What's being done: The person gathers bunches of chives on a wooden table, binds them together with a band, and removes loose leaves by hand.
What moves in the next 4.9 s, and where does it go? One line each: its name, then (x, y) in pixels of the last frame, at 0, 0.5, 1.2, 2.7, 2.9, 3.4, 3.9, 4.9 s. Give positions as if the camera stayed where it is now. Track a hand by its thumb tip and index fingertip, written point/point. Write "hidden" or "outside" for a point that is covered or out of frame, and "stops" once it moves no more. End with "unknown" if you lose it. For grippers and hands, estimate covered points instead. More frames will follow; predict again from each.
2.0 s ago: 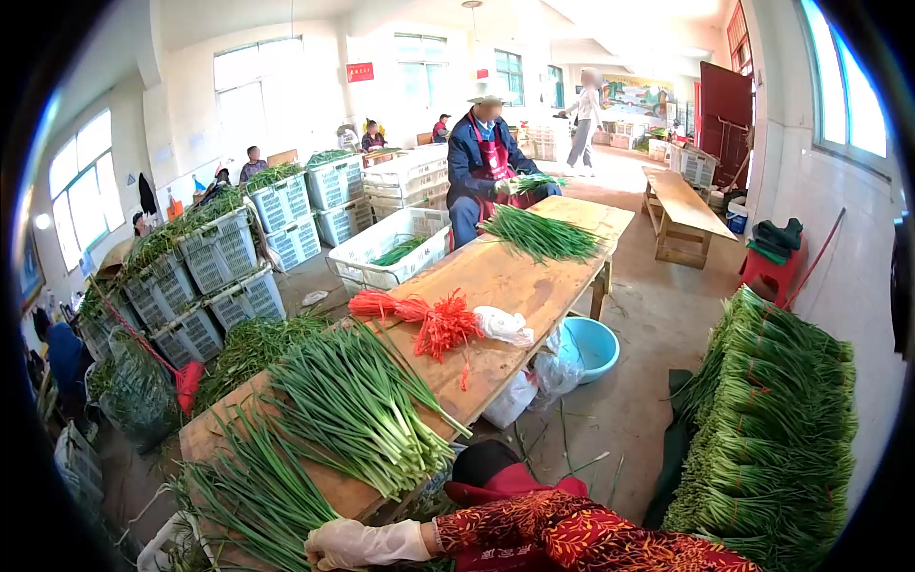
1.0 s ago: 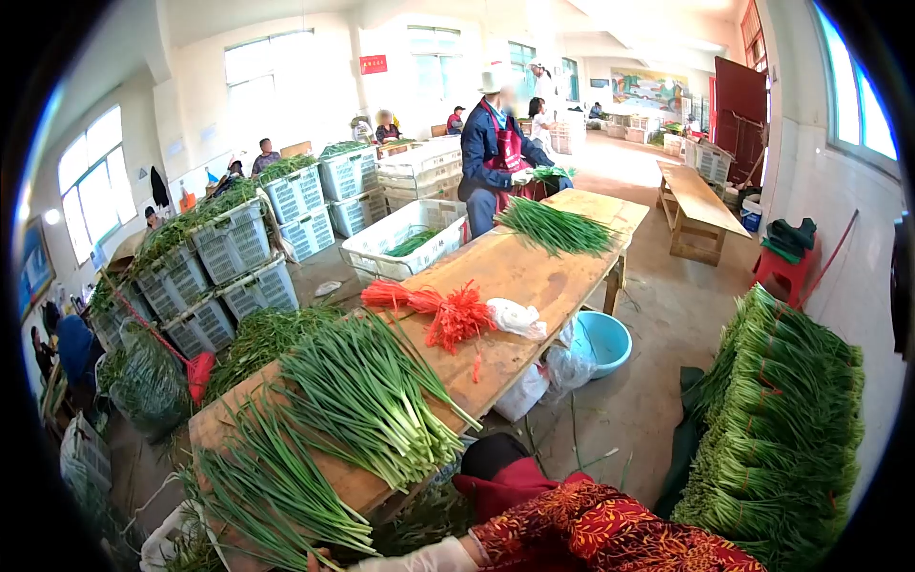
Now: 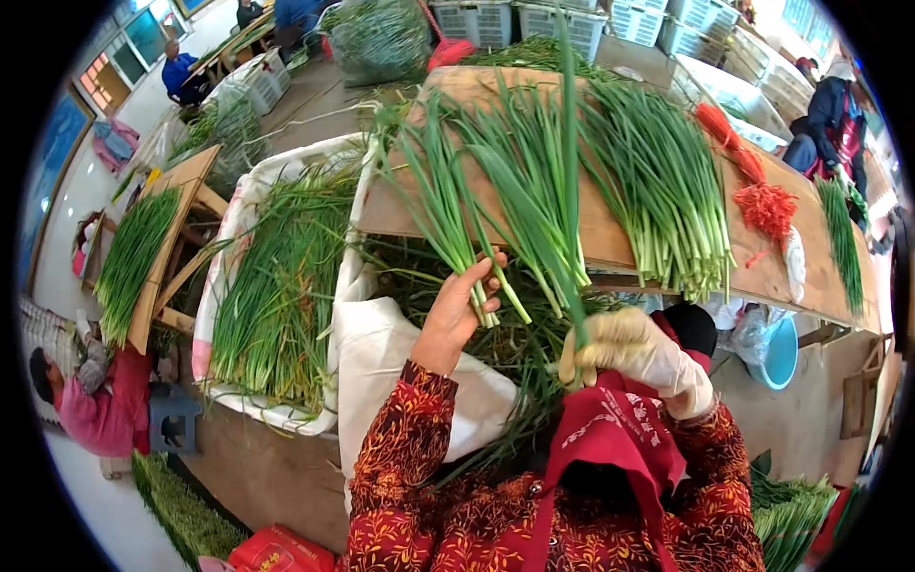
small bunch of chives: (446, 214) (455, 231) (475, 223) (496, 218) (492, 215) (515, 214) (499, 184) (181, 300)
loose handful of chives: (532, 193) (532, 193) (532, 193) (554, 195) (558, 194) hidden hidden hidden
long loose chive leaf: (569, 186) (397, 471) (397, 471) (397, 471) (397, 471) (397, 471) (397, 471) hidden
left hand: (483, 261)/(492, 254) (499, 277)/(505, 279) (522, 282)/(527, 281) (540, 274)/(543, 275) (531, 281)/(537, 276) (547, 284)/(566, 283) (536, 244)/(552, 239) (196, 300)/(201, 266)
right hand: (582, 353)/(567, 366) (572, 319)/(590, 315) (573, 309)/(590, 304) (563, 283)/(557, 291) (571, 289)/(561, 299) (545, 313)/(546, 332) (523, 415)/(499, 383) (456, 173)/(462, 169)

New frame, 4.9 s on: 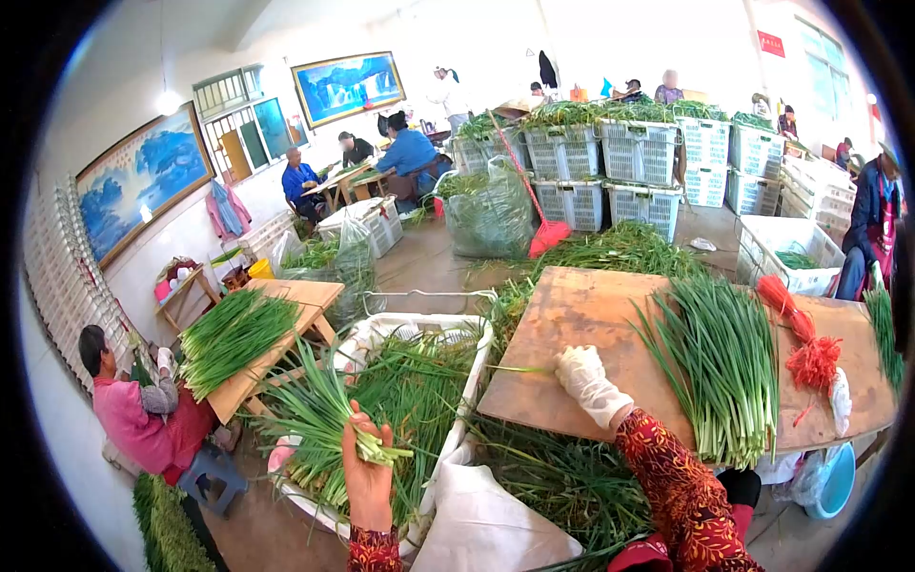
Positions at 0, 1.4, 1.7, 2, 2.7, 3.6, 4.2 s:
small bunch of chives: (326, 422) (599, 421) (607, 412) (604, 429) (607, 428) (611, 425) (597, 428)
left hand: (343, 428)/(350, 403) (607, 499)/(617, 488) (597, 477)/(615, 482) (611, 464)/(632, 464) (637, 489)/(646, 477) (627, 522)/(636, 525) (621, 463)/(639, 444)
right hand: (561, 370)/(566, 367) (601, 479)/(603, 503) (601, 479)/(611, 499) (663, 473)/(656, 481) (608, 528)/(606, 538) (614, 493)/(599, 494) (616, 510)/(608, 519)

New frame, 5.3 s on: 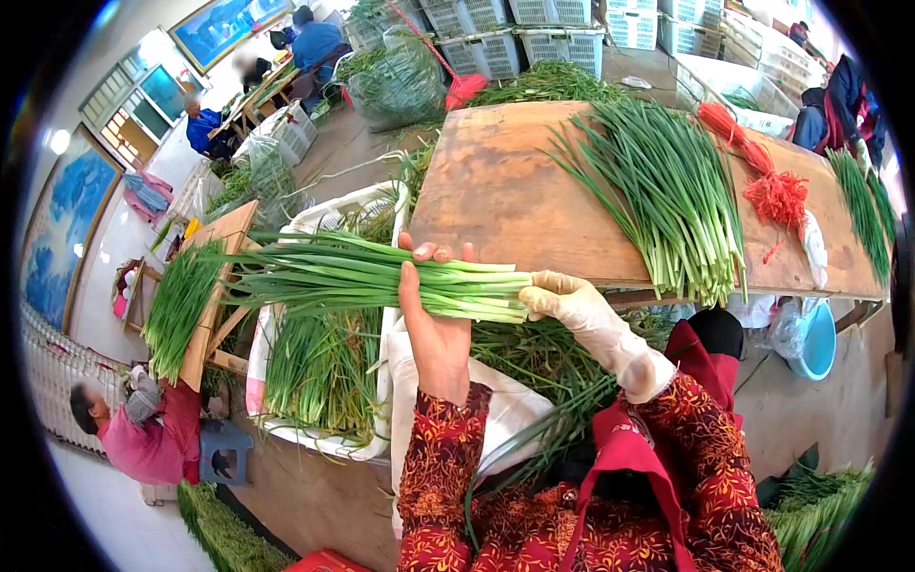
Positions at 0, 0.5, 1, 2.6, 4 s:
small bunch of chives: (379, 277) (366, 292) (401, 270) (410, 246) (721, 172)
left hand: (411, 265)/(407, 237) (399, 277)/(392, 248) (441, 262)/(439, 237) (470, 260)/(465, 230) (712, 174)/(716, 147)
right hand: (523, 291)/(511, 289) (508, 301)/(505, 295) (598, 245)/(564, 235) (573, 294)/(573, 264) (756, 181)/(740, 171)

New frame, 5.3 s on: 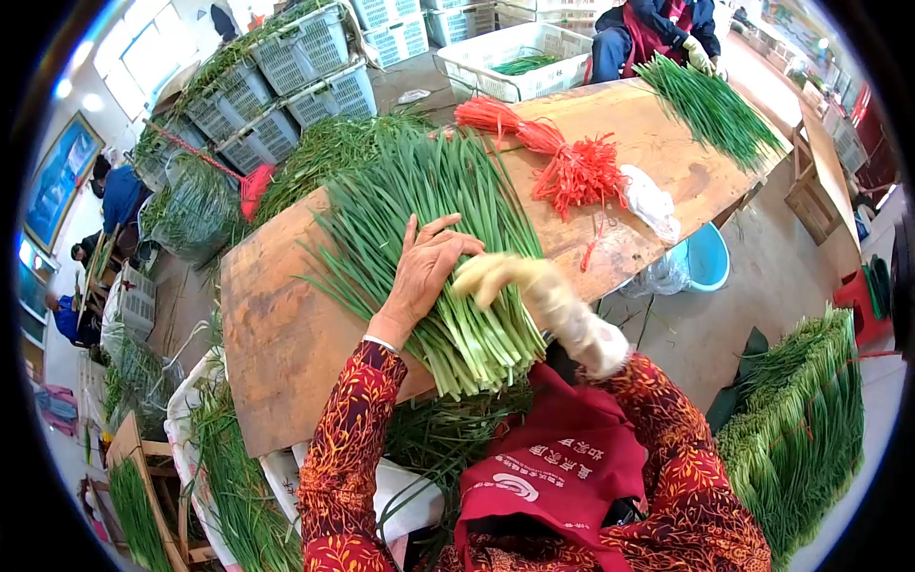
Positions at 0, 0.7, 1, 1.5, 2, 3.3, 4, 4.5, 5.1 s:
left hand: (459, 242)/(480, 255) (457, 243)/(462, 209) (377, 303)/(341, 280) (424, 317)/(400, 302) (404, 346)/(384, 325) (475, 292)/(500, 301) stops
right hand: (514, 280)/(493, 297) (443, 307)/(495, 240) (447, 304)/(485, 242) (447, 317)/(482, 261) (455, 335)/(495, 272) (434, 199)/(426, 195) (441, 201)/(451, 215) (448, 212)/(446, 213) (452, 219)/(451, 221)

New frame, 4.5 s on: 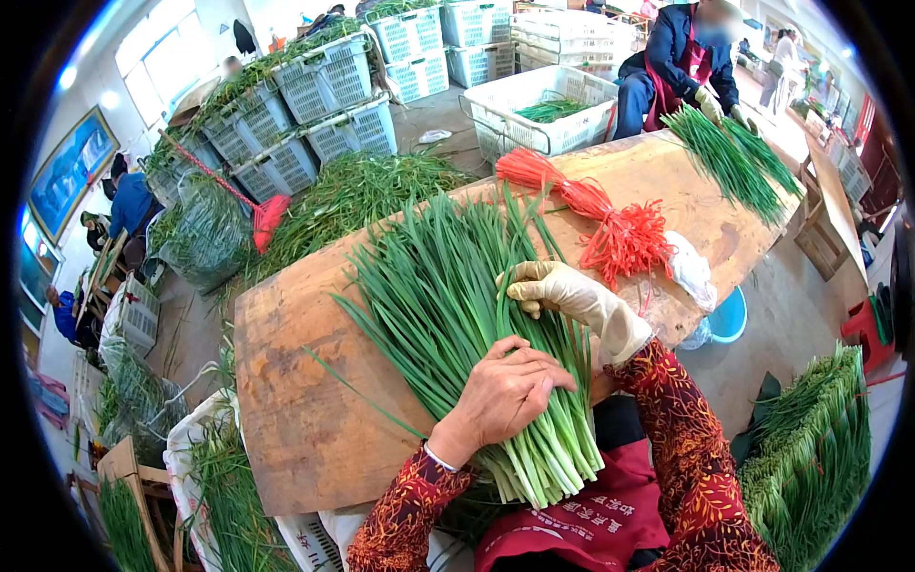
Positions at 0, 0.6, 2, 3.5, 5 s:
right hand: (509, 286)/(503, 286) (513, 295)/(509, 295) (525, 312)/(514, 305) (501, 292)/(498, 299) (532, 282)/(520, 286)

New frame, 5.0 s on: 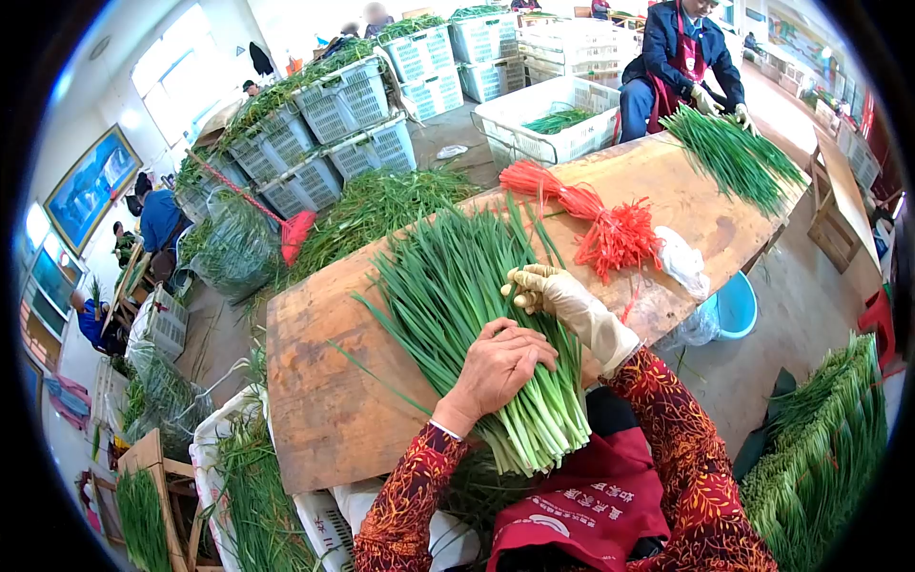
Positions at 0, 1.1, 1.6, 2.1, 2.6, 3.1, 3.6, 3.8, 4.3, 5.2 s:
red tying band: (628, 307) (628, 307) (628, 307) (628, 307) (613, 310) (621, 294) (684, 545) (661, 567) (541, 525) (580, 546)
left hand: (533, 350)/(547, 365) (539, 350)/(549, 363) (543, 354)/(551, 364) (560, 360)/(559, 348) (585, 332)/(584, 302) (629, 305)/(621, 295) (600, 524)/(609, 513) (575, 519)/(576, 510) (538, 527)/(534, 519) (574, 558)/(573, 551)
right hand: (520, 273)/(511, 277) (536, 277)/(520, 280) (631, 253)/(612, 254) (688, 350)/(681, 335) (615, 308)/(612, 301) (609, 304)/(599, 298) (649, 292)/(643, 278) (618, 481)/(601, 460) (548, 538)/(548, 517) (589, 545)/(587, 534)

